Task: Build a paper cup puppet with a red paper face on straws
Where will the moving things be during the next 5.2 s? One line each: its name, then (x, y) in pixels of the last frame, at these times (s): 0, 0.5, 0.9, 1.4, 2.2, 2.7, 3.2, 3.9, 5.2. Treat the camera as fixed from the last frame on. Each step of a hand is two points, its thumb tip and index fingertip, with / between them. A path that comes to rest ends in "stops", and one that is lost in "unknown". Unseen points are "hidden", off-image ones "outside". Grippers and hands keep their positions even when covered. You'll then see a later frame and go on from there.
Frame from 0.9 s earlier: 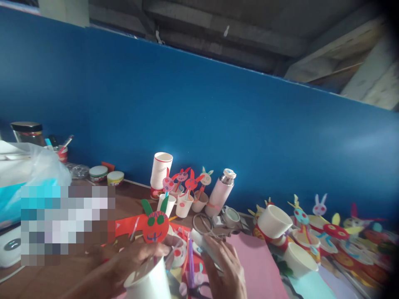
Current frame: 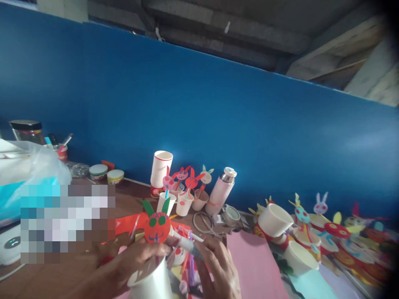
paper cup puppet with red face and green ears: (153, 265) (152, 265) (152, 265) (153, 265) (148, 264) (149, 269) (149, 269) (148, 275) (148, 271)
white glue pen with blue label: (189, 246) (187, 245) (186, 246) (187, 245) (204, 239) (206, 250) stops
left hand: (174, 247)/(185, 250) (173, 247)/(182, 250) (173, 247)/(182, 249) (172, 246)/(180, 248) (170, 243)/(179, 245) (170, 246)/(177, 248) (172, 246)/(180, 245) (171, 255)/(180, 252) (170, 252)/(179, 248)
right hand: (202, 259)/(195, 244) (203, 257)/(194, 247) (204, 256)/(191, 247) (203, 259)/(190, 250) (209, 246)/(203, 237) (218, 242)/(216, 242) (209, 260)/(205, 264) (185, 281)/(187, 289) (192, 245)/(190, 248)

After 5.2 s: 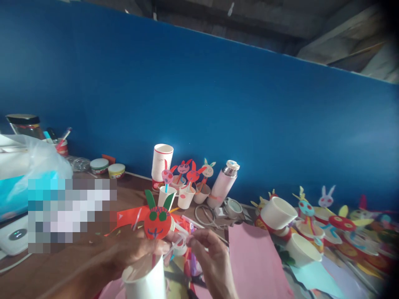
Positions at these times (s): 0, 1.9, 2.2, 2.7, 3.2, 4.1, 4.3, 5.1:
paper cup puppet with red face and green ears: (149, 264) (153, 268) (154, 268) (162, 261) (175, 248) (183, 237) (182, 238) (176, 245)
left hand: (170, 246)/(180, 242) (172, 260)/(183, 254) (173, 258)/(180, 251) (175, 249)/(181, 239) unknown
right hand: (193, 238)/(191, 241) (181, 245)/(183, 251) (184, 247)/(184, 253) (191, 240)/(191, 247) (200, 229)/(200, 236) (208, 224)/(208, 234) (204, 227)/(204, 235) (202, 228)/(201, 234)

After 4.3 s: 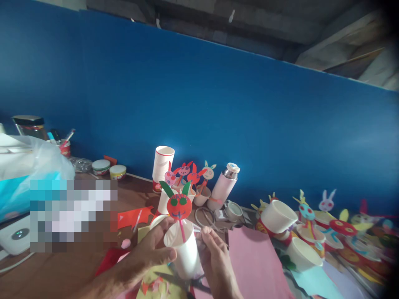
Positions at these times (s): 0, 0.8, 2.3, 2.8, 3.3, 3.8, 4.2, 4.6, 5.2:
paper cup puppet with red face and green ears: (183, 240) (176, 247) (178, 247) (178, 247) (176, 243) (174, 241) (175, 240) (179, 236) (189, 229)
left hand: (176, 249)/(182, 218) (172, 250)/(180, 221) (169, 245)/(179, 221) (169, 245)/(179, 221) (169, 238)/(177, 217) (166, 235)/(176, 216) (164, 238)/(175, 213) (173, 245)/(180, 214) (178, 235)/(177, 232)
right hand: (204, 229)/(205, 237) (202, 230)/(201, 236) (204, 228)/(200, 233) (206, 227)/(201, 235) (211, 225)/(201, 228) (202, 234)/(197, 231) (195, 249)/(186, 239) (185, 259)/(178, 231) (190, 250)/(189, 229)

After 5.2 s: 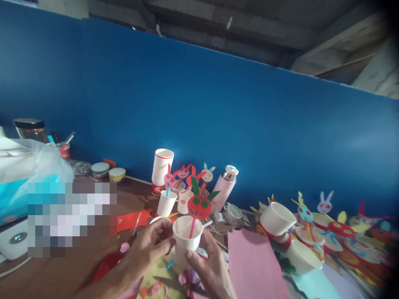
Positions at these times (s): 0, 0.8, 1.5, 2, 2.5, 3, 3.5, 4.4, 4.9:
paper cup puppet with red face and green ears: (188, 232) (185, 237) (182, 243) (180, 240) (183, 246) (183, 247) (181, 252) (180, 238) (182, 243)
left hand: (178, 238)/(177, 235) (168, 231)/(165, 237) (172, 225)/(169, 240) (170, 222)/(172, 233) (172, 227)/(174, 238) (172, 227)/(174, 239) (175, 230)/(176, 243) (169, 220)/(174, 230) (172, 225)/(172, 235)
right hand: (189, 253)/(189, 231) (188, 254)/(187, 234) (185, 258)/(181, 230) (188, 255)/(183, 232) (203, 236)/(199, 241) (208, 233)/(206, 239) (203, 236)/(202, 242) (198, 239)/(194, 245) (199, 236)/(196, 247)

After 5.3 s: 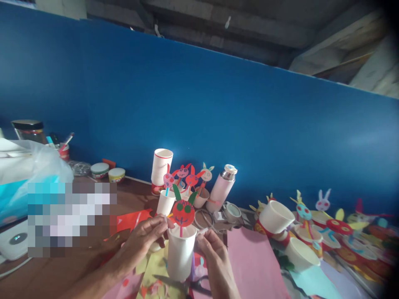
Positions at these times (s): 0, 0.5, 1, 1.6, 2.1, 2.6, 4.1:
paper cup puppet with red face and green ears: (181, 242) (180, 238) (179, 234) (190, 226) (189, 228) (174, 233) (184, 272)
left hand: (169, 224)/(171, 235) (168, 221)/(174, 225) (165, 217)/(171, 218) (174, 231)/(179, 219) (182, 250)/(192, 227) unknown
right hand: (200, 234)/(198, 242) (199, 235)/(194, 241) (182, 268)/(177, 236) (196, 255)/(186, 231) (191, 262)/(187, 236) (182, 273)/(182, 242) (205, 267)/(202, 262)

